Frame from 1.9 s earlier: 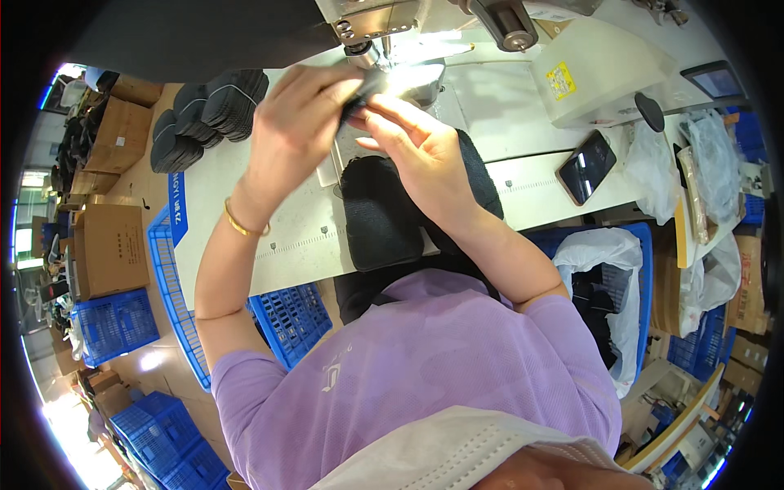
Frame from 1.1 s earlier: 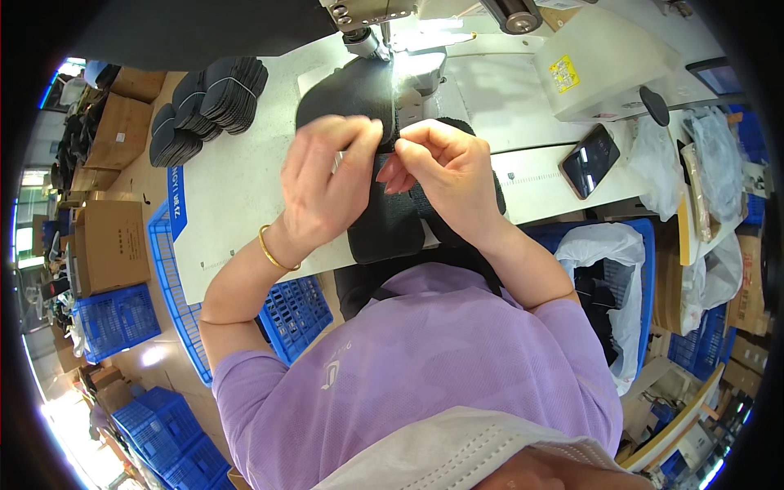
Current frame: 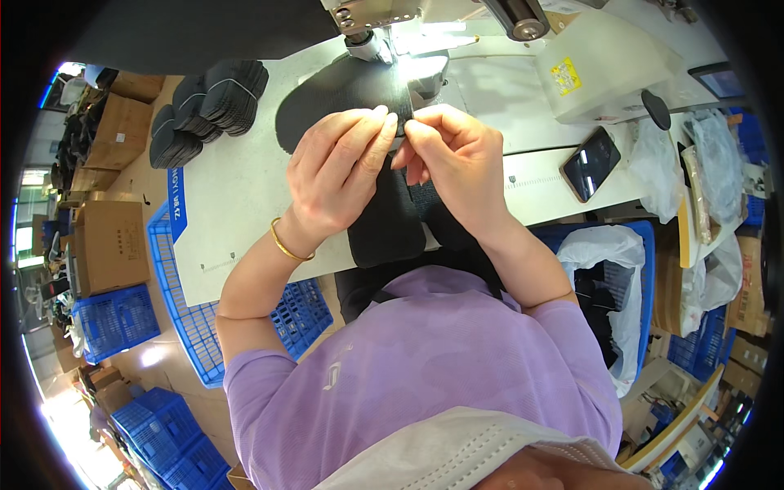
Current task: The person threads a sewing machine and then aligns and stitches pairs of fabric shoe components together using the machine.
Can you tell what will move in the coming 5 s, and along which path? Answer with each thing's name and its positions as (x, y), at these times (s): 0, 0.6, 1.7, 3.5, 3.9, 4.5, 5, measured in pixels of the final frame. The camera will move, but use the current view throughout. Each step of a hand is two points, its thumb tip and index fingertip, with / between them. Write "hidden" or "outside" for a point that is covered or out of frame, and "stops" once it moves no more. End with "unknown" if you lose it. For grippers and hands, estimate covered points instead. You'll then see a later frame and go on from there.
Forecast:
black layered fabric shoe tongue: (343, 100) (302, 69) (346, 79) hidden hidden hidden hidden
black mesh shoe tongue piece: (441, 218) (441, 218) (441, 218) (441, 218) (441, 218) (441, 218) (504, 188)
left hand: (373, 142)/(389, 118) (363, 96)/(375, 72) (346, 119)/(363, 90) (236, 71)/(232, 68) (236, 450)/(221, 445) outside (314, 223)/(277, 185)
right hand: (411, 126)/(401, 138) (406, 108)/(394, 115) (366, 130)/(363, 145) (390, 162)/(389, 138) (447, 196)/(479, 153) (440, 184)/(463, 162) (461, 173)/(473, 173)

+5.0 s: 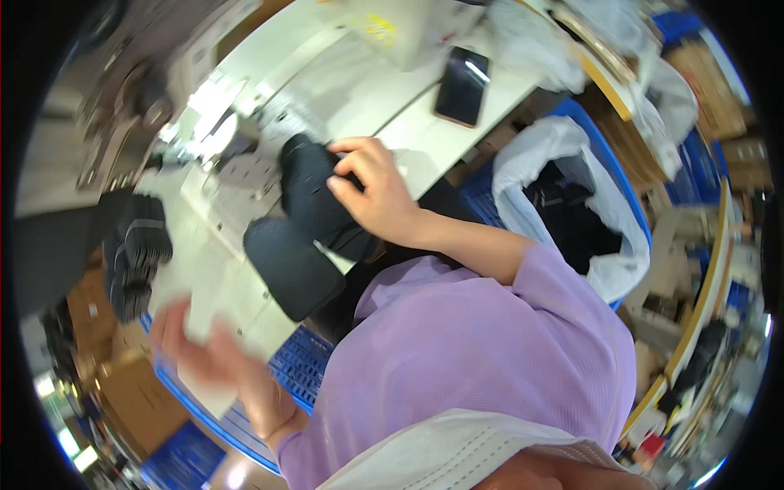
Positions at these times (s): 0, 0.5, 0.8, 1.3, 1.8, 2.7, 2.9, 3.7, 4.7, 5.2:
smooth black fabric shoe piece: (293, 267) (267, 269) (241, 248) (215, 255) (187, 210) (189, 194) (176, 187) (156, 183) (182, 217) (192, 216)
black mesh shoe tongue piece: (321, 194) (303, 155) hidden hidden hidden hidden hidden hidden hidden hidden
left hand: (221, 317)/(181, 305) (261, 252)/(231, 242) (239, 228)/(229, 213) (208, 240)/(192, 230) (180, 171)/(171, 162) (224, 201)/(197, 184) (222, 209)/(209, 188) (209, 197)/(197, 171) (225, 230)/(214, 210) (248, 236)/(237, 210)
right hand: (334, 184)/(343, 177) (362, 143)/(364, 129) (288, 204)/(270, 199) (288, 229)/(288, 221) (244, 184)/(249, 199) (235, 184)/(227, 190) (239, 202)/(217, 197) (218, 206)/(193, 175) (248, 209)/(243, 220) (251, 207)/(254, 220)

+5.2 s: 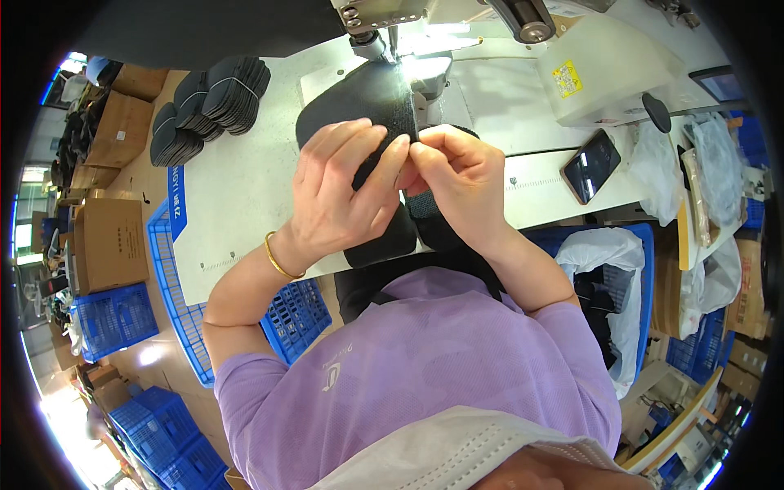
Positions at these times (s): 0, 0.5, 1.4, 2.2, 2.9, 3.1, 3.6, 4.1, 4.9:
smooth black fabric shoe piece: (359, 110) (325, 81) (339, 45) (355, 82) (366, 95) (361, 83) (348, 203) (316, 78) hidden
smooth black fabric shoe piece: (383, 239) (383, 239) (383, 239) (383, 239) (383, 239) (383, 239) (383, 239) (383, 239) (403, 198)
black mesh shoe tongue piece: (435, 223) (435, 223) (435, 223) (435, 223) (435, 223) (435, 223) (435, 223) (435, 223) (445, 176)
left hand: (379, 165)/(399, 138) (373, 122)/(385, 95) (354, 94)/(365, 64) (378, 151)/(397, 107) (375, 114)/(340, 78) (373, 97)/(343, 78) (329, 206)/(311, 154) (307, 89)/(292, 51) (378, 199)/(346, 156)
right hand: (411, 145)/(401, 157) (409, 98)/(393, 115) (405, 123)/(391, 133) (398, 130)/(374, 133) (402, 122)/(383, 103) (373, 128)/(369, 106) (390, 171)/(382, 145) (435, 166)/(432, 147) (450, 183)/(468, 156)

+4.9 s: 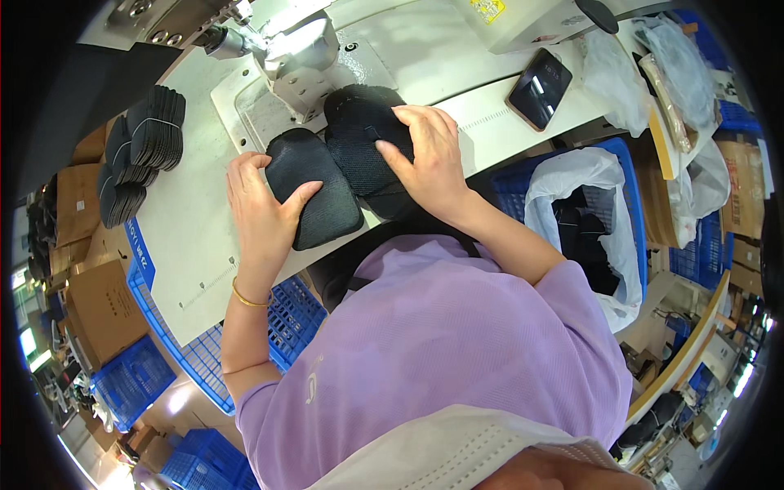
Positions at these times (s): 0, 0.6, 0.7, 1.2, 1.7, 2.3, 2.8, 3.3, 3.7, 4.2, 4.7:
smooth black fabric shoe piece: (312, 187) (204, 227) (180, 226) (179, 206) (170, 112) (157, 112) (130, 102) (136, 89) (132, 93) (148, 123) (141, 165)
left hand: (315, 187)/(269, 155) (271, 151)/(257, 127) (257, 151)/(242, 129) (236, 153)/(216, 133) (226, 54)/(229, 40) (271, 102)/(242, 73) (261, 130)/(265, 95) (256, 107)/(256, 70) (263, 98)/(261, 72) (229, 100)/(238, 61) (273, 152)/(273, 118)
right hand: (385, 147)/(395, 114) (338, 129)/(320, 123) (332, 150)/(324, 137) (344, 160)/(336, 150) (307, 82)/(303, 103) (303, 90)/(289, 101) (287, 130)/(257, 101) (267, 116)/(242, 78) (273, 119)/(247, 73) (276, 113)/(255, 80) (306, 134)/(288, 142)

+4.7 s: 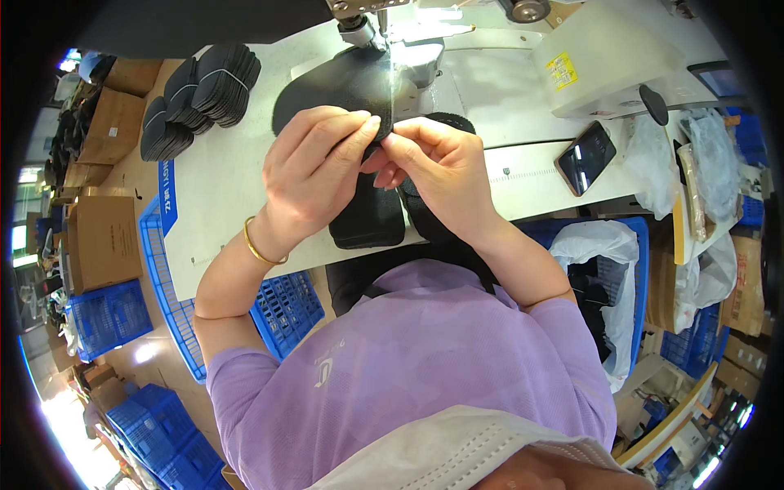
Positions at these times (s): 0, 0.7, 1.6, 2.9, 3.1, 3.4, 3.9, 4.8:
smooth black fabric shoe piece: (336, 96) (329, 87) (295, 60) (342, 87) (339, 81) (329, 60) (354, 84) hidden
smooth black fabric shoe piece: (370, 213) (370, 213) (370, 213) (370, 213) (370, 213) (370, 213) (370, 213) (372, 191)
black mesh shoe tongue piece: (431, 211) (431, 211) (431, 211) (431, 211) (431, 211) (431, 211) (431, 211) (438, 166)
left hand: (355, 145)/(370, 114) (370, 138)/(386, 107) (361, 87)/(369, 58) (362, 146)/(383, 106) (371, 144)/(387, 103) (356, 109)/(381, 78) (341, 88)/(318, 57) (368, 176)/(346, 141)
right hand: (391, 139)/(371, 141) (405, 112)/(390, 123) (390, 104)/(374, 112) (381, 132)/(366, 125) (389, 126)/(367, 114) (390, 102)/(366, 95) (417, 116)/(411, 99) (473, 158)/(494, 128)

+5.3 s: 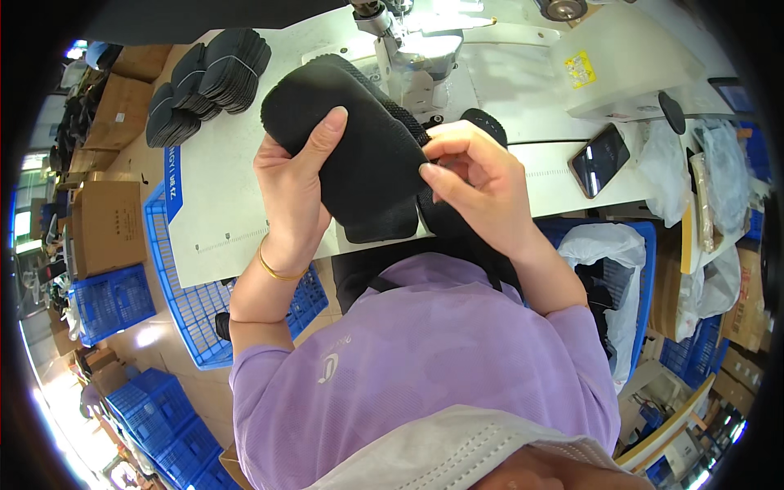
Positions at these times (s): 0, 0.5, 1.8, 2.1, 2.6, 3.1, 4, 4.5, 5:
smooth black fabric shoe piece: (345, 145) (343, 122) (374, 72) (381, 61) (350, 43) (342, 30) (351, 81) (353, 80) (317, 54)
left hand: (342, 119)/(332, 97) (337, 91)/(324, 73) (362, 53)/(334, 22) (379, 98)/(382, 71) (362, 102)/(384, 70) (370, 84)/(385, 54) (369, 128)/(386, 105) (385, 145)/(409, 122) (378, 101)/(393, 73)
right hand: (428, 167)/(425, 156) (427, 148)/(422, 143) (414, 87)/(407, 95) (404, 107)/(387, 81) (382, 116)/(366, 67) (378, 107)/(365, 52) (409, 127)/(390, 130) (416, 130)/(410, 150) (416, 81)/(407, 114)

